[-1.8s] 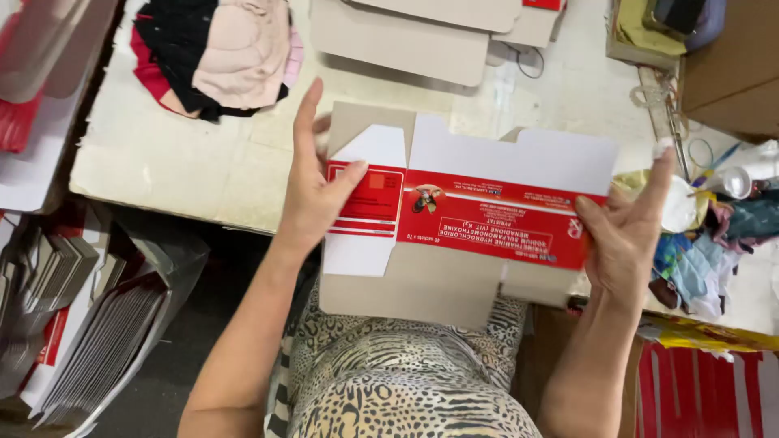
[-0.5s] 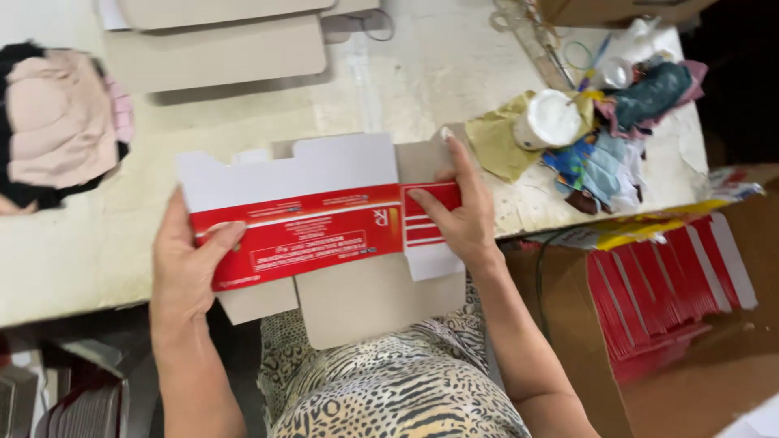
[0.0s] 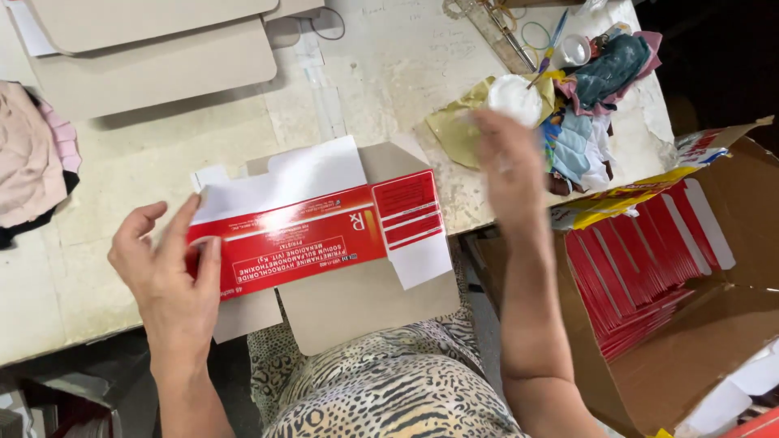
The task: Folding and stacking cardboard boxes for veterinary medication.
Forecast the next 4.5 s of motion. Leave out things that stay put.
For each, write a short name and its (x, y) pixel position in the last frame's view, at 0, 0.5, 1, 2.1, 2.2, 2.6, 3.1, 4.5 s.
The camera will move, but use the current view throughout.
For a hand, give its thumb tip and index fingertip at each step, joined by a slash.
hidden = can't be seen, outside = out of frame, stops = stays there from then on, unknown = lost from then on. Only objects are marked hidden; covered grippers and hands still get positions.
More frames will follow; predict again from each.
red and white medication carton: (326, 241) (324, 235) (327, 236) (311, 236) (300, 238) (296, 262) (309, 279) (301, 228)
red and white medication carton: (158, 18) (158, 18) (158, 18) (158, 18) (158, 18) (158, 18) (158, 18) outside
left hand: (219, 243)/(192, 202) (261, 253)/(192, 203) (257, 253)/(192, 206) (226, 194)/(218, 125) (239, 159)/(241, 91) (272, 254)/(264, 242) (295, 272)/(278, 270) (262, 196)/(242, 149)
right hand: (483, 144)/(476, 111) (449, 134)/(438, 123) (435, 145)/(414, 141) (360, 185)/(412, 124) (365, 177)/(441, 115) (321, 230)/(306, 161) (280, 195)/(236, 126) (180, 15)/outside

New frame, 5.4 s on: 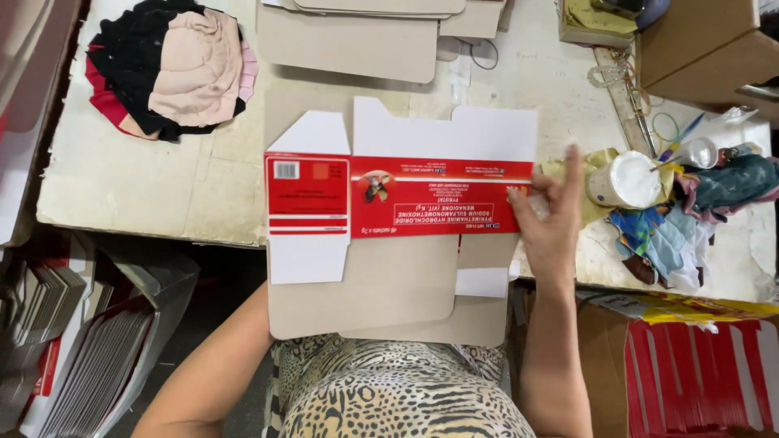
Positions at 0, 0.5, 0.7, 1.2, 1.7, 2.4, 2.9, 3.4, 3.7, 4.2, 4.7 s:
red and white medication carton: (396, 213) (453, 246) (420, 244) (392, 239) (431, 239) (441, 240) (438, 241) (426, 242) (416, 244) (411, 246) (412, 265)
left hand: (351, 172)/(345, 147) (349, 168)/(344, 127) (298, 156)/(325, 143) (280, 162)/(307, 151) (376, 237)/(319, 160) (379, 243)/(333, 174) (380, 245)/(332, 176) (375, 239)/(329, 199) (376, 239)/(328, 209) (395, 179)/(423, 120) (425, 241)/(407, 233)
right hand: (509, 193)/(568, 147) (568, 220)/(634, 157) (496, 231)/(548, 157) (455, 215)/(523, 157) (477, 207)/(554, 145) (647, 189)/(643, 168) (546, 185)/(538, 167) (457, 175)/(442, 150) (375, 183)/(331, 164) (486, 203)/(553, 165) (472, 243)/(489, 157)

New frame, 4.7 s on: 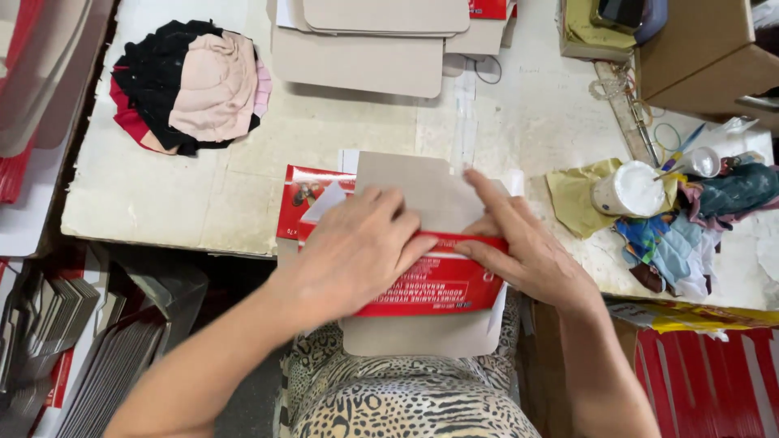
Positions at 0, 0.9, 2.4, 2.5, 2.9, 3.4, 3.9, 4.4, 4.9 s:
red and white medication carton: (408, 262) (418, 273) (399, 224) (400, 228) (415, 327) stops
red and white medication carton: (385, 15) (385, 15) outside (392, 14) (394, 195) (458, 223) (483, 241) (409, 245) (402, 233)
left hand: (422, 242)/(406, 234) (430, 242)/(417, 236) (406, 207)/(404, 169) (407, 207)/(404, 168) (338, 182)/(368, 165) (339, 166)/(350, 146) (347, 167)/(358, 140) (317, 174)/(340, 142) (308, 165)/(323, 143)
right hand: (470, 245)/(484, 162) (557, 201)/(551, 135) outside unknown

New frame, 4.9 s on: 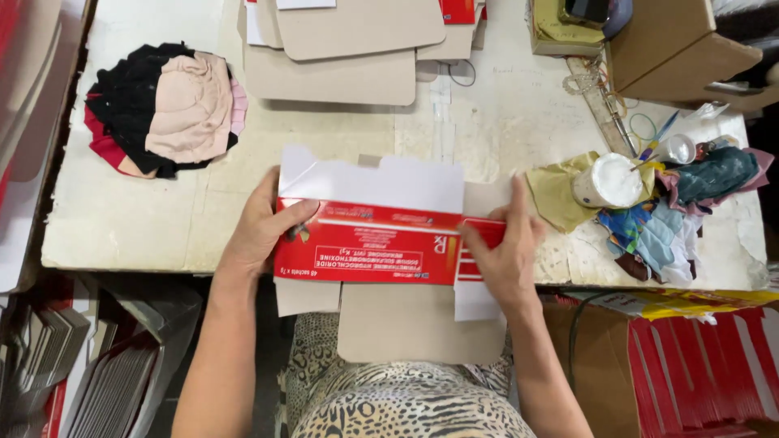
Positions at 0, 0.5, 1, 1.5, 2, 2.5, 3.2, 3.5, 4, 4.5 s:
red and white medication carton: (389, 249) (403, 259) (415, 254) (419, 255) (417, 255) (407, 256) (398, 257) (405, 261) (410, 276) (429, 291)
left hand: (291, 191)/(305, 167) (365, 256)/(299, 185) (367, 253)/(316, 193) (370, 252)/(319, 192) (369, 251)/(317, 195) (366, 246)/(317, 221) (375, 239)/(375, 189) (420, 179)/(434, 145) (431, 276)/(413, 272) (458, 261)/(439, 251)
right hand: (467, 228)/(528, 179) (453, 237)/(513, 173) (647, 225)/(613, 194) (538, 194)/(530, 181) (519, 197)/(507, 186) (406, 188)/(390, 171) (480, 224)/(522, 182) (510, 231)/(594, 214) (463, 249)/(467, 168) (448, 228)/(413, 149)

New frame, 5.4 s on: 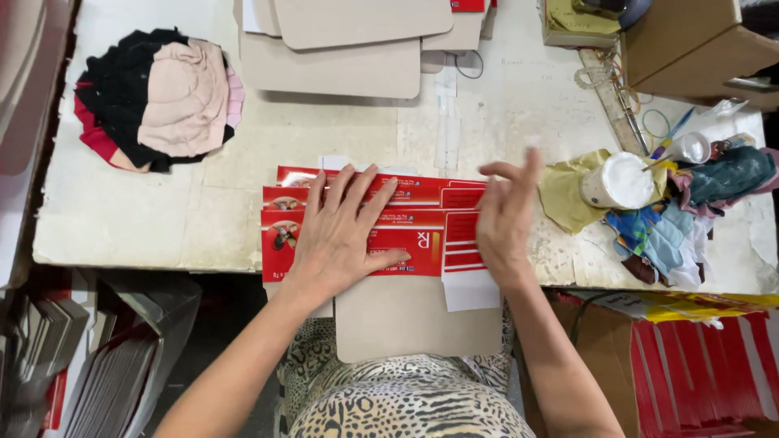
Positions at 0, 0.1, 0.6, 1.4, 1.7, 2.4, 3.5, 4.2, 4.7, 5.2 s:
red and white medication carton: (389, 258) (388, 253) (270, 244) stops
red and white medication carton: (363, 18) (363, 18) (363, 18) (344, 203) (388, 217) (460, 267) (391, 248) (414, 250) stops
left hand: (405, 259)/(388, 180) (405, 260)/(387, 179) (407, 260)/(378, 174) (393, 253)/(359, 173) (373, 232)/(347, 165) (315, 202)/(311, 157) (291, 201)/(243, 146) (376, 263)/(310, 193) stops
right hand: (487, 183)/(524, 145) (499, 193)/(553, 154) (419, 188)/(442, 110) (384, 285)/(330, 253) (509, 184)/(582, 132) (542, 208)/(618, 142) (455, 216)/(519, 161) (506, 201)/(565, 148) (645, 190)/(628, 176) (556, 192)/(533, 176)

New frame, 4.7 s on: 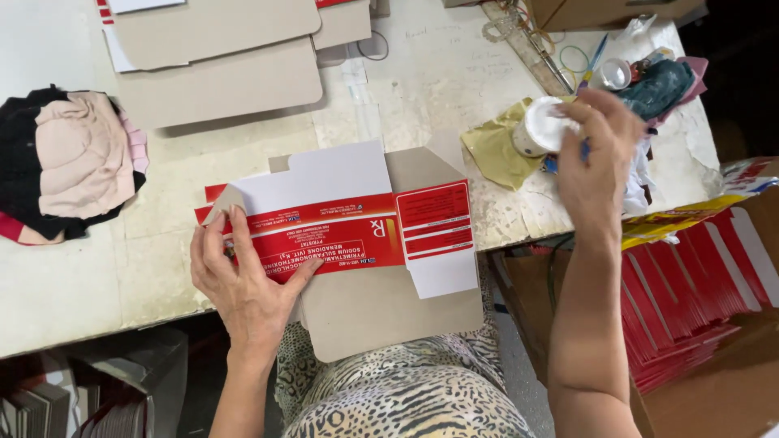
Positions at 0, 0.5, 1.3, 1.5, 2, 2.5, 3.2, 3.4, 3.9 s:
red and white medication carton: (359, 243) (356, 246) (354, 254) (328, 261) (331, 273) (334, 290) (349, 293) (338, 269) (325, 257)
left hand: (322, 263)/(236, 215) (320, 266)/(239, 218) (312, 265)/(249, 254) (304, 270)/(233, 242) (315, 174)/(318, 135) (348, 291)/(325, 291) (359, 269)/(343, 263) (314, 237)/(305, 229) (336, 229)/(300, 170)
right hand: (565, 136)/(547, 125) (482, 157)/(453, 147) (292, 218)/(235, 209) (376, 208)/(341, 176) (436, 191)/(498, 142) (373, 224)/(336, 126) (464, 193)/(463, 98) (428, 175)/(452, 111) (274, 107)/(233, 35)

